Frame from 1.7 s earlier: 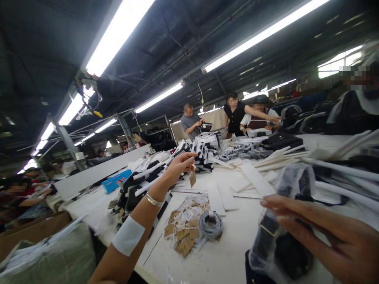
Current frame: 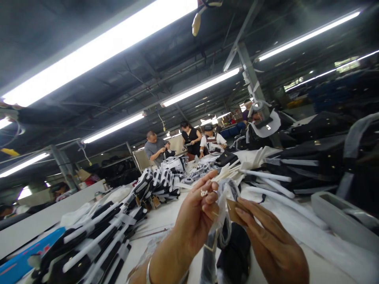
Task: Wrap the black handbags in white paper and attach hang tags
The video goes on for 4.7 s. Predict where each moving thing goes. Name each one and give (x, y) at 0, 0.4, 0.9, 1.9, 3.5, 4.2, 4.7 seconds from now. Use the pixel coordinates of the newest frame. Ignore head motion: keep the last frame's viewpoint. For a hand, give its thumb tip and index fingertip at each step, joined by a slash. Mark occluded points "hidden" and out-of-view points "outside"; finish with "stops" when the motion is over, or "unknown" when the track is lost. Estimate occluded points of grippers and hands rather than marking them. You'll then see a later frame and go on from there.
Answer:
black handbag with wrapped buckle strap: (230, 251) (230, 251) (230, 251) (227, 279) (230, 279) outside outside
brown hang tag with string: (235, 213) (238, 236) (243, 234) (270, 276) outside (204, 268) (206, 259)
left hand: (212, 184)/(215, 173) (210, 185)/(210, 172) (221, 192)/(216, 179) (201, 230)/(205, 225) (192, 269)/(200, 266) (198, 262)/(201, 253) (204, 263)/(204, 251)
right hand: (249, 226)/(239, 211) (260, 263)/(240, 196) (233, 228)/(224, 211) (238, 255)/(249, 279) outside (208, 258)/(184, 226) (211, 258)/(181, 229)

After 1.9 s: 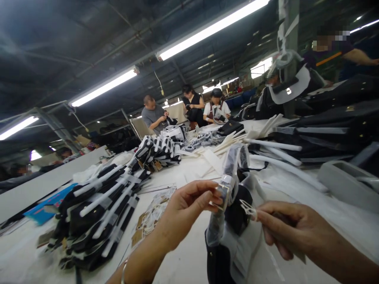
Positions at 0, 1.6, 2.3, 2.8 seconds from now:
black handbag with wrapped buckle strap: (231, 229) (232, 227) (227, 241) (227, 249)
brown hang tag with string: (284, 233) (235, 246) (214, 224) (216, 216)
left hand: (215, 193)/(218, 188) (201, 223)/(208, 220) (208, 219)/(211, 211) (214, 219)/(214, 210)
right hand: (252, 215)/(257, 232) (231, 249)/(224, 243) (218, 215)/(194, 188) (220, 215)/(190, 190)

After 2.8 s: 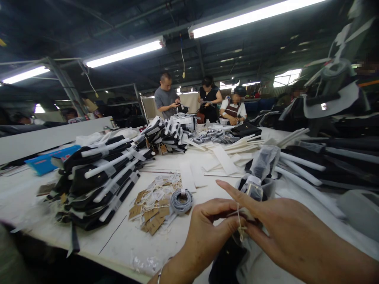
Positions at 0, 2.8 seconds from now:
black handbag with wrapped buckle strap: (237, 248) (259, 220)
brown hang tag with string: (248, 215) (251, 275)
left hand: (246, 218)/(247, 208) (212, 271)/(220, 251)
right hand: (248, 215)/(221, 181) (250, 230)/(243, 211)

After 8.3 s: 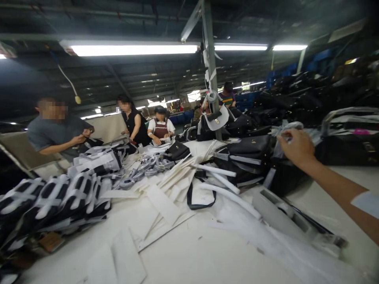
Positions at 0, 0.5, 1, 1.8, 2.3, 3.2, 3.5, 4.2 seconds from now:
black handbag with gold clasp: (289, 167) (308, 165) (306, 195) outside outside outside outside outside
right hand: (278, 138)/(280, 135) (302, 99)/(294, 106) (310, 37)/(300, 66) (190, 208)/(196, 208) (246, 261)/(232, 249) outside outside outside

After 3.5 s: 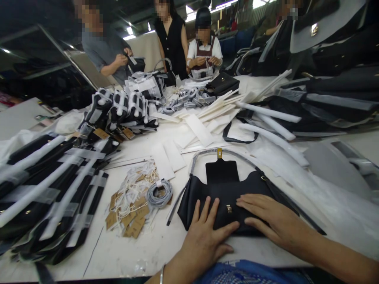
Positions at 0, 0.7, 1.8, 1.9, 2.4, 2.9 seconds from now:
black handbag with gold clasp: (232, 204) (230, 204) (230, 205) (232, 206) (238, 206) (240, 203)
left hand: (234, 252)/(239, 224) (231, 248)/(238, 223) (233, 252)/(239, 224) (233, 251)/(239, 224) (236, 222)/(232, 209) (232, 219)/(238, 214)
right hand: (247, 222)/(235, 206) (233, 203)/(237, 211) (231, 183)/(224, 187) (232, 188)/(225, 190) (233, 199)/(228, 198) (235, 199)/(227, 198)

